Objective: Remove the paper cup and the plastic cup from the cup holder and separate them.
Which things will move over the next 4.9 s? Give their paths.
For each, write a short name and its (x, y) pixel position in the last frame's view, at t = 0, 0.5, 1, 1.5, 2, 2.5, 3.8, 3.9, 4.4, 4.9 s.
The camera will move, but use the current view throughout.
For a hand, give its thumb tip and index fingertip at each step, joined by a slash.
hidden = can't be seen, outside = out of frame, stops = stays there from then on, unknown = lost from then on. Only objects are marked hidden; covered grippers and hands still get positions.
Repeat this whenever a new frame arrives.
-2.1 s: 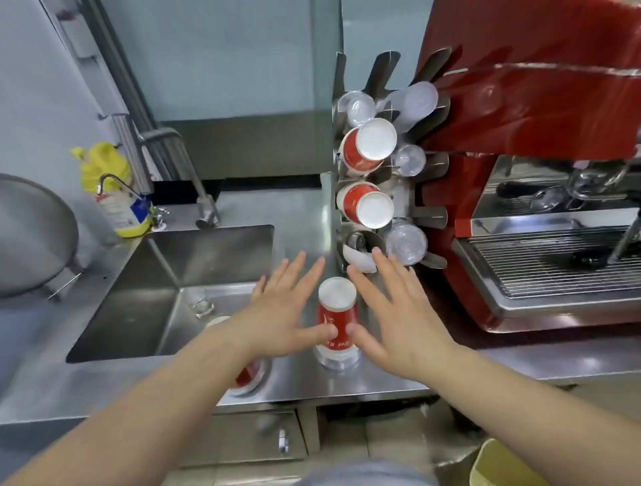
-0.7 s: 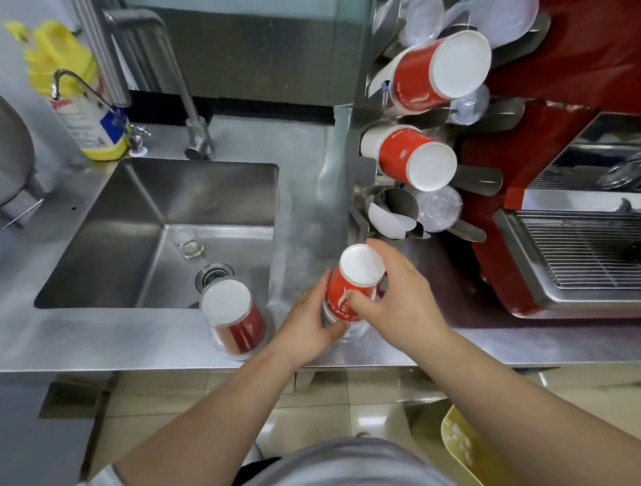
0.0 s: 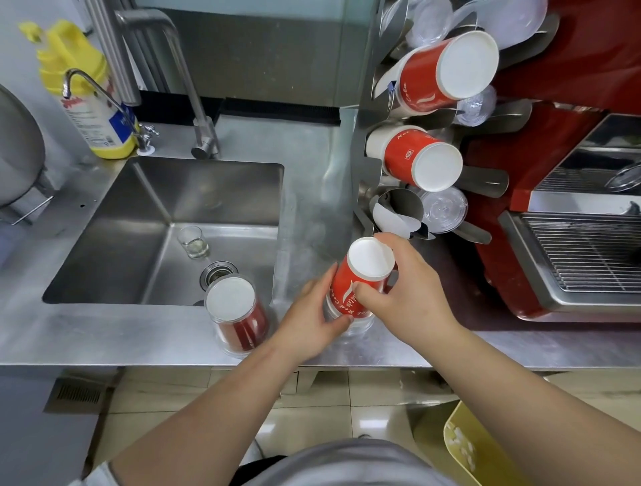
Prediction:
red paper cup stack: (361, 279) (366, 272) (409, 234) (574, 253) (500, 313) (462, 315) (470, 314) (473, 317) (449, 311) (449, 311)
left hand: (351, 316)/(336, 263) (353, 312)/(341, 256) (375, 287)/(354, 220) (483, 305)/(481, 228) (481, 343)/(467, 306) (456, 344)/(445, 313) (470, 309)/(468, 273) (469, 301)/(462, 265) (399, 257)/(393, 224) (206, 290)/(217, 253)
right hand: (359, 288)/(370, 239) (364, 281)/(374, 232) (413, 250)/(449, 176) (624, 275)/outside (533, 337)/(541, 274) (477, 328)/(489, 275) (483, 306)/(482, 260) (490, 290)/(483, 259) (442, 225)/(428, 210) (237, 268)/(232, 237)

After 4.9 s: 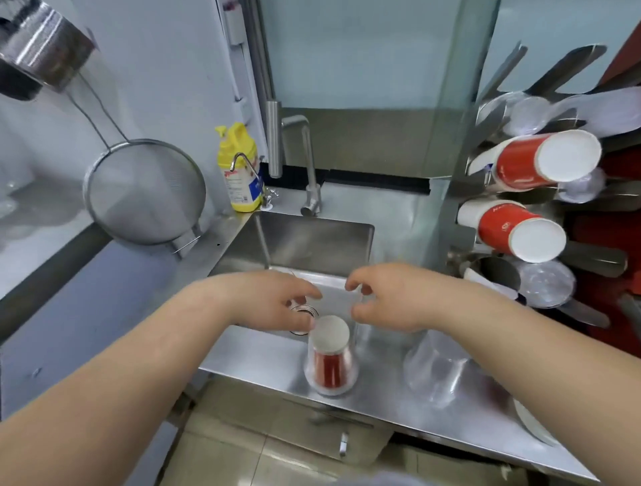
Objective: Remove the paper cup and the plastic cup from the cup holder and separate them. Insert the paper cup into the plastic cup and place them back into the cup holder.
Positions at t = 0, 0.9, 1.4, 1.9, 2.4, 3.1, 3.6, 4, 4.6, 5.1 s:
clear plastic cup: (330, 355) (323, 352) (320, 327) (266, 284) (247, 336) (254, 344) (255, 341) (274, 348) stops
red paper cup: (330, 358) (330, 358) (330, 358) (330, 358) (330, 358) (330, 358) (330, 358) (330, 358) (333, 358) (348, 355)
left hand: (317, 321)/(324, 292) (315, 387)/(325, 350) (318, 359)/(322, 321) (261, 322)/(263, 279) (249, 361)/(246, 326) (249, 368)/(251, 328) (240, 361)/(239, 319) (250, 300)/(262, 269) (332, 366)/(344, 334) (346, 356)/(356, 328)
right hand: (344, 306)/(340, 280) (314, 361)/(310, 305) (307, 333)/(303, 275) (240, 290)/(235, 228) (235, 335)/(230, 292) (240, 346)/(237, 301) (229, 333)/(237, 296) (274, 299)/(282, 280) (342, 391)/(341, 344) (349, 389)/(354, 344)

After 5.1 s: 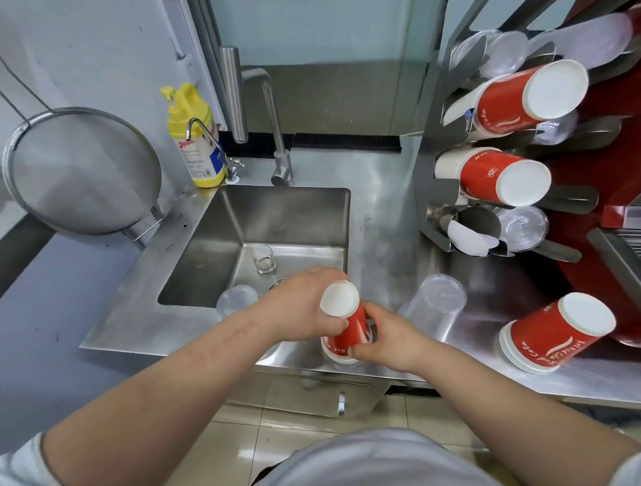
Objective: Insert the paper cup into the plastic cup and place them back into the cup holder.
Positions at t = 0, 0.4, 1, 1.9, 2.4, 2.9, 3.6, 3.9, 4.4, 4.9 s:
red paper cup: (344, 322) (350, 296) (415, 215) outside (572, 305) (529, 332) (523, 329) (528, 325) (537, 324) (537, 324)
left hand: (345, 323)/(350, 294) (349, 301)/(357, 263) (434, 217)/(436, 147) outside (638, 318)/(635, 258) (574, 342)/(576, 293) (569, 338)/(571, 282) (578, 324)/(572, 294) (492, 282)/(492, 260) (442, 310)/(446, 259)
right hand: (348, 354)/(348, 310) (355, 333)/(353, 285) (420, 266)/(419, 207) outside (596, 346)/(611, 289) (553, 362)/(562, 321) (566, 355)/(570, 313) (595, 324)/(595, 301) (553, 284)/(538, 267) (454, 323)/(458, 300)

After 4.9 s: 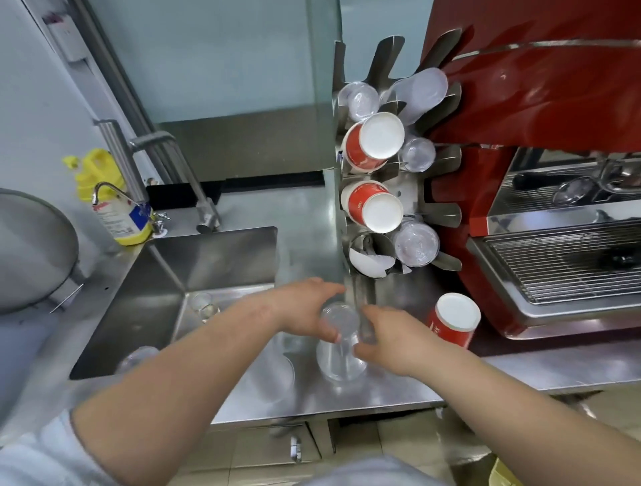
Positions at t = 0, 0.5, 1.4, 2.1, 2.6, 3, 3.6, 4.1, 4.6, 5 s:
clear plastic cup: (340, 342) (346, 343) (354, 320) (316, 285) (169, 298) (76, 338) (128, 372) (145, 380) (132, 383) (137, 373)
left hand: (340, 337)/(345, 285) (349, 351)/(351, 297) (354, 324)/(353, 271) (325, 299)/(321, 228) (164, 306)/(159, 234) (69, 344)/(63, 274) (129, 379)/(124, 323) (146, 391)/(140, 336) (138, 380)/(135, 322) (173, 346)/(193, 311)
right hand: (352, 347)/(358, 324) (346, 372)/(352, 330) (356, 354)/(362, 313) (327, 327)/(334, 275) (202, 336)/(208, 282) (113, 368)/(122, 322) (144, 399)/(152, 362) (157, 407)/(169, 380) (150, 403)/(152, 350) (183, 362)/(184, 328)

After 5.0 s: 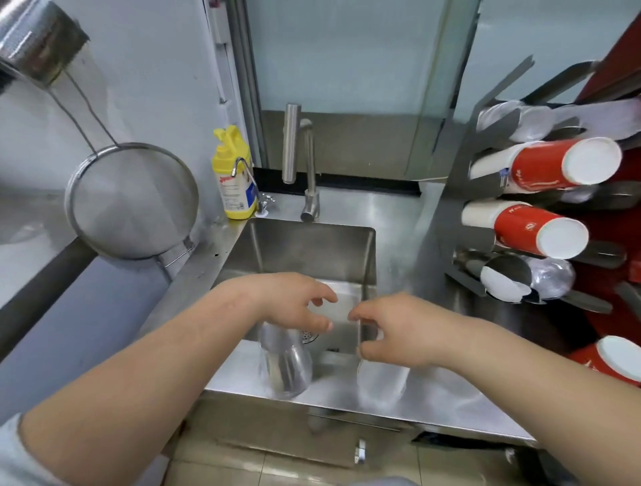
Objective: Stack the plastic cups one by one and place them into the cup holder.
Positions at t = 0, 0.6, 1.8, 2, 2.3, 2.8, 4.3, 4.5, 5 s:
frosted plastic cup: (383, 379) (391, 367) (530, 317) (516, 330) (499, 347) (489, 357) outside outside outside
frosted plastic cup: (484, 365) (484, 365) (484, 365) (484, 365) (484, 365) (494, 365) outside outside outside
left hand: (332, 326)/(337, 296) (393, 373)/(389, 339) (517, 320)/(536, 279) (505, 331)/(524, 293) (489, 349)/(505, 317) (482, 369)/(491, 334) (602, 295)/(595, 218) outside outside
right hand: (353, 344)/(342, 311) (400, 375)/(395, 326) (542, 324)/(545, 272) (525, 335)/(535, 287) (508, 353)/(511, 307) (498, 367)/(500, 322) outside outside outside

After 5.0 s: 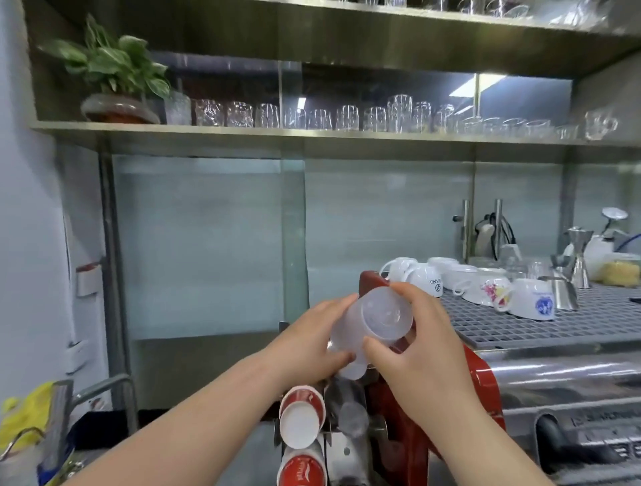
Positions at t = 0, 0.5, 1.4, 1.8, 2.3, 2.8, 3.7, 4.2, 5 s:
frosted plastic cup: (371, 323) (357, 334) (347, 341) (344, 352) (343, 356) (345, 356) (346, 363) stops
frosted plastic cup: (364, 329) (350, 338) (343, 343) (342, 353) (343, 356) (344, 357) (344, 362) stops
left hand: (357, 350)/(358, 291) (343, 357)/(355, 310) (338, 350)/(346, 321) (336, 360)/(346, 333) (338, 362)/(347, 339) (338, 364)/(345, 343) (318, 392)/(320, 382) (302, 450)/(314, 436) outside
right hand: (371, 342)/(385, 284) (355, 341)/(367, 298) (345, 350)/(357, 312) (350, 364)/(357, 327) (350, 364)/(350, 341) (351, 374)/(353, 345) (356, 389)/(366, 379) (343, 458)/(343, 435) outside

